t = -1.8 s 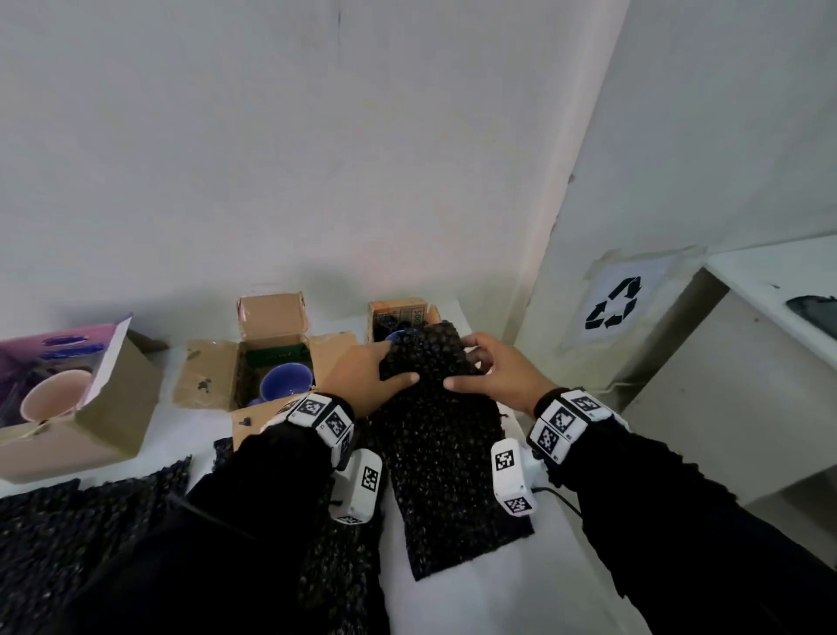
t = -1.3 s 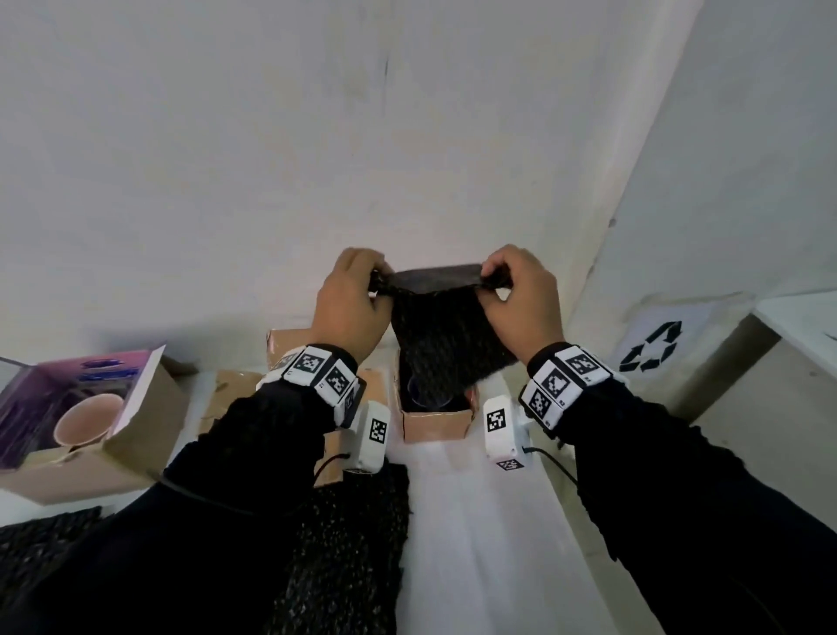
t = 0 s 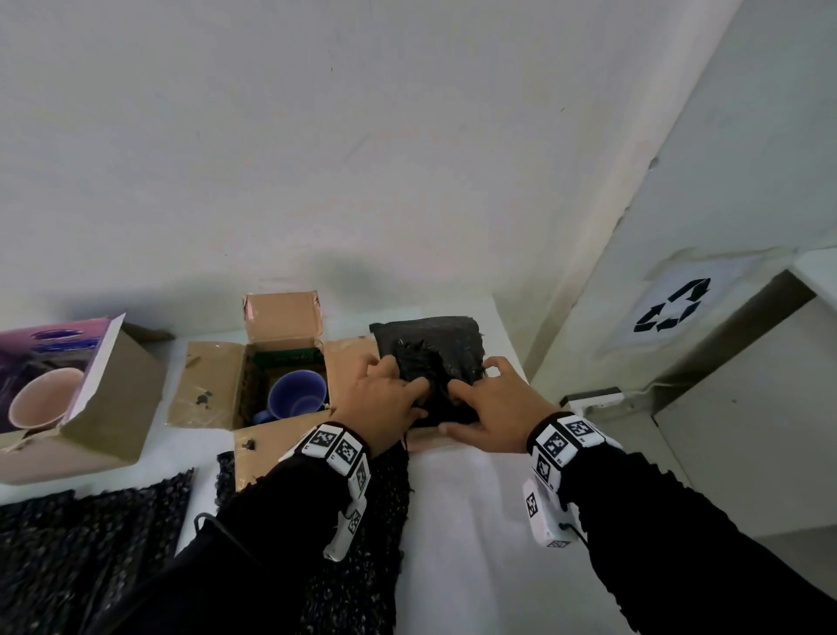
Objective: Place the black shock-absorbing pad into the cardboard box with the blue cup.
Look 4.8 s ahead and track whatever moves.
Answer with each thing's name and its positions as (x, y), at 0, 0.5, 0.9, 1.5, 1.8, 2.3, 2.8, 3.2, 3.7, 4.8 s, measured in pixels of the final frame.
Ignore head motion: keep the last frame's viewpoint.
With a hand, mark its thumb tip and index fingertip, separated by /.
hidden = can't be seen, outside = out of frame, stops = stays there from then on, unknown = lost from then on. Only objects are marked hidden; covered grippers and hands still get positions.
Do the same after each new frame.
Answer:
black bubble-wrap pad: (432, 364) (431, 364) (432, 364) (435, 365) (433, 374) (431, 373) (433, 375) (432, 381) (438, 393) (444, 396)
small cardboard box with a single lid: (434, 422) (439, 423) (439, 425) (440, 423) (440, 437) (439, 426) (441, 422) (440, 421) (440, 411) (445, 406)
left hand: (426, 407)/(415, 396) (408, 443)/(405, 433) (396, 439)/(405, 438) (398, 444)/(412, 433) (418, 442)/(415, 430) (412, 391)/(418, 370) (416, 394)/(404, 372) (408, 359)/(427, 317) (412, 359)/(417, 358) (434, 424)/(409, 413)
right hand: (446, 420)/(462, 402) (465, 440)/(469, 427) (485, 438)/(474, 436) (476, 420)/(456, 409) (442, 429)/(456, 406) (463, 396)/(460, 391) (462, 389)/(456, 381) (454, 358)/(448, 345) (470, 369)/(459, 366) (470, 450)/(483, 423)

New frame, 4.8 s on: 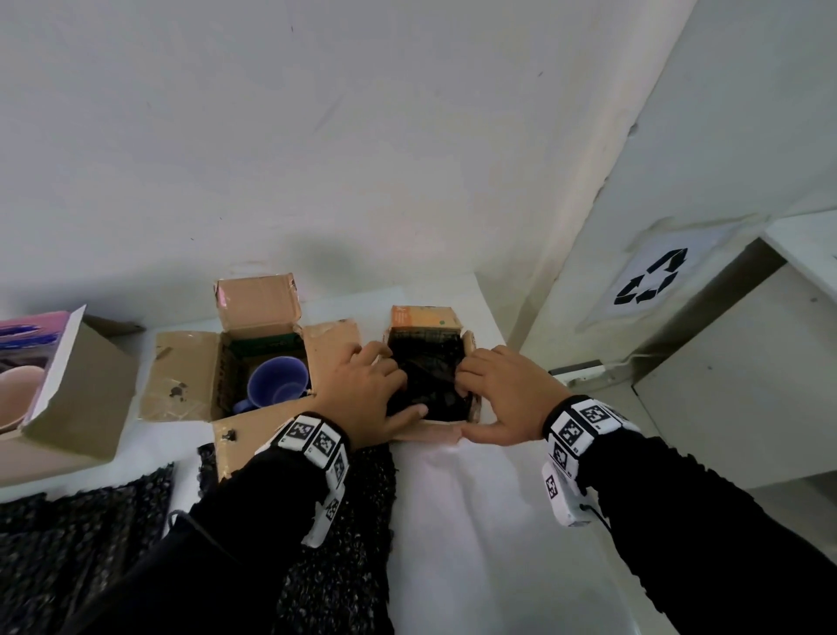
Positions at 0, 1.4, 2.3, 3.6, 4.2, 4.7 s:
black bubble-wrap pad: (429, 376) (416, 391) (412, 387) (421, 384) (428, 389) (426, 382)
left hand: (420, 404)/(394, 395) (382, 417)/(387, 389) (383, 417)/(386, 392) (428, 432)/(412, 368) (429, 421)/(410, 375) (424, 451)/(423, 428)
right hand: (457, 428)/(469, 400) (427, 373)/(406, 351) (429, 367)/(418, 358) (454, 375)/(445, 363) (471, 375)/(464, 370) (454, 405)/(473, 402)

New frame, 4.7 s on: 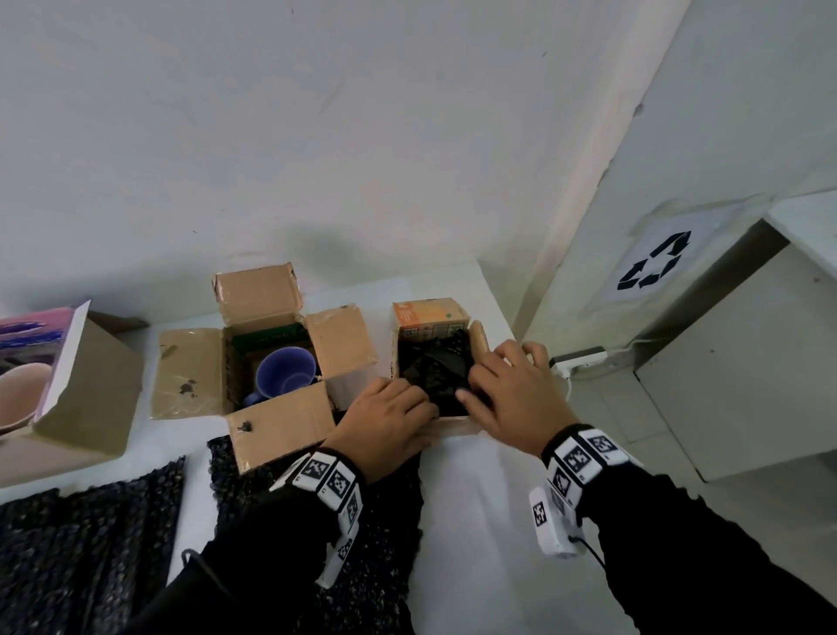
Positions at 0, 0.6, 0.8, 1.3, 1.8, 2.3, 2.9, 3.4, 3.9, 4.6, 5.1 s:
black bubble-wrap pad: (434, 369) (439, 369) (432, 365) (420, 370) (418, 371) (417, 373) (429, 374) (434, 371) (437, 365) stops
left hand: (434, 437)/(433, 415) (422, 429)/(420, 423) (433, 434)/(436, 427) (423, 441)/(415, 417) (425, 441)/(406, 396) (424, 441)/(407, 397) (428, 437)/(408, 396) (424, 433)/(422, 407) (424, 406)/(416, 405) (391, 427)/(408, 421) (414, 419)/(417, 387)
right hand: (463, 391)/(481, 388) (491, 423)/(483, 423) (474, 390)/(458, 371) (449, 355)/(453, 324) (444, 355)/(440, 342) (441, 352)/(440, 346) (469, 377)/(462, 365) (447, 424)/(459, 403) (456, 413)/(453, 394) (474, 415)/(457, 408) (439, 382)/(456, 384)

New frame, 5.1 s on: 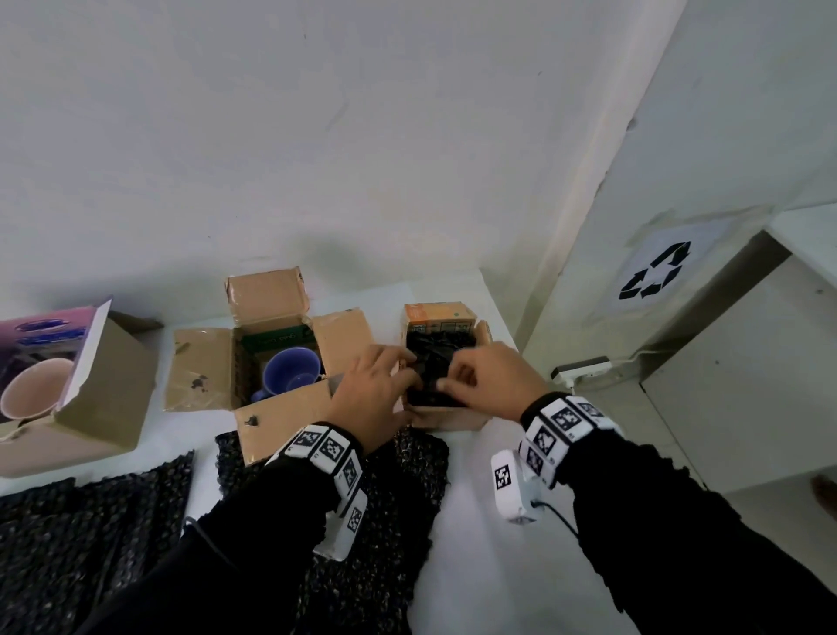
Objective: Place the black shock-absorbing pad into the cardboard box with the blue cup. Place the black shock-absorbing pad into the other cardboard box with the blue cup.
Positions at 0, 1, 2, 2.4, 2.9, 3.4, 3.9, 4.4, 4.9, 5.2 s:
small cardboard box with a single lid: (442, 368) (449, 362) (452, 365) (452, 365) (450, 363) (453, 346) (461, 346) stops
black bubble-wrap pad: hidden hidden hidden hidden hidden hidden (364, 498) (335, 511) (358, 508) (352, 505)
left hand: (414, 418)/(417, 386) (428, 416)/(408, 346) (437, 406)/(428, 380) (451, 412)/(426, 383) (439, 416)/(424, 382) (430, 394)/(423, 356) (290, 500)/(280, 501) (285, 556)/(277, 513) (332, 557)/(329, 514) (303, 507)/(289, 501)
right hand: (438, 381)/(454, 384) (453, 284)/(458, 273) (474, 411)/(468, 410) (468, 404)/(492, 378) (451, 409)/(488, 373) (490, 380)/(492, 359) (336, 505)/(336, 487) (321, 508)/(342, 515) (389, 463)/(391, 455) (403, 477)/(399, 459)

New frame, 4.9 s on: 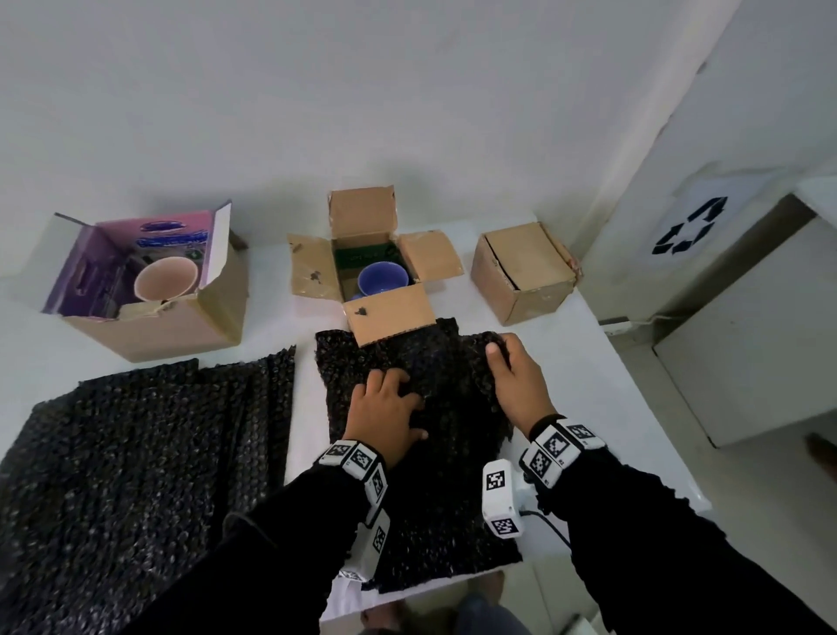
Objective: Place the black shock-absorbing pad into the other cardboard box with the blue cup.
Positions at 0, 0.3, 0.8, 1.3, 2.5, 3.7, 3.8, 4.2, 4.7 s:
black bubble-wrap pad: (451, 390) (454, 380) (376, 273) (373, 225) (362, 238) (359, 244) (358, 247) (366, 242) (370, 249)
left hand: (429, 429)/(421, 399) (418, 375)/(404, 371) (371, 292)/(344, 243) (343, 256)/(351, 235) (352, 251)/(348, 242) (346, 268)/(349, 264) (347, 270)/(347, 268) (355, 263)/(348, 273) (372, 350)/(373, 331)
right hand: (486, 347)/(483, 345) (499, 358)/(493, 345) (434, 267)/(440, 259) (407, 227)/(404, 203) (377, 241)/(379, 234) (385, 256)/(369, 248) (386, 262)/(369, 254) (392, 249)/(381, 248) (439, 354)/(437, 348)

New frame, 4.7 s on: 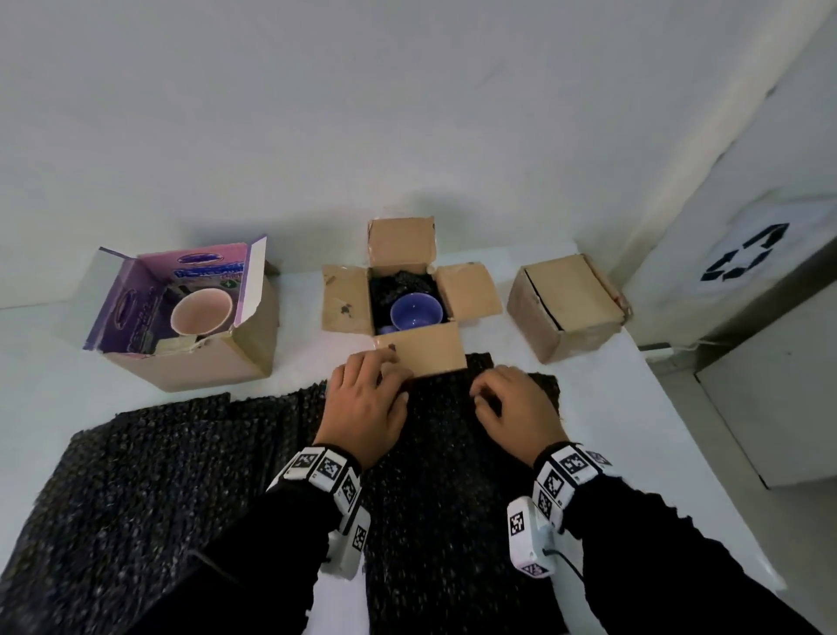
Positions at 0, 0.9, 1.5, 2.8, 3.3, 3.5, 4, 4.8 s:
black bubble-wrap pad: (447, 408) (443, 399) (435, 357) (382, 302) stops
left hand: (405, 396)/(407, 375) (407, 415)/(422, 405) (377, 363)/(390, 346) (379, 345)/(383, 330) (380, 339)/(383, 329) (375, 341)/(361, 329) (368, 302)/(376, 303) (376, 306)/(372, 308)
right hand: (475, 402)/(473, 393) (488, 399)/(451, 381) (481, 369)/(464, 350) (398, 301)/(377, 300) (382, 291)/(373, 282) (379, 297)/(368, 297) (400, 311)/(402, 300) (400, 319)/(386, 333)

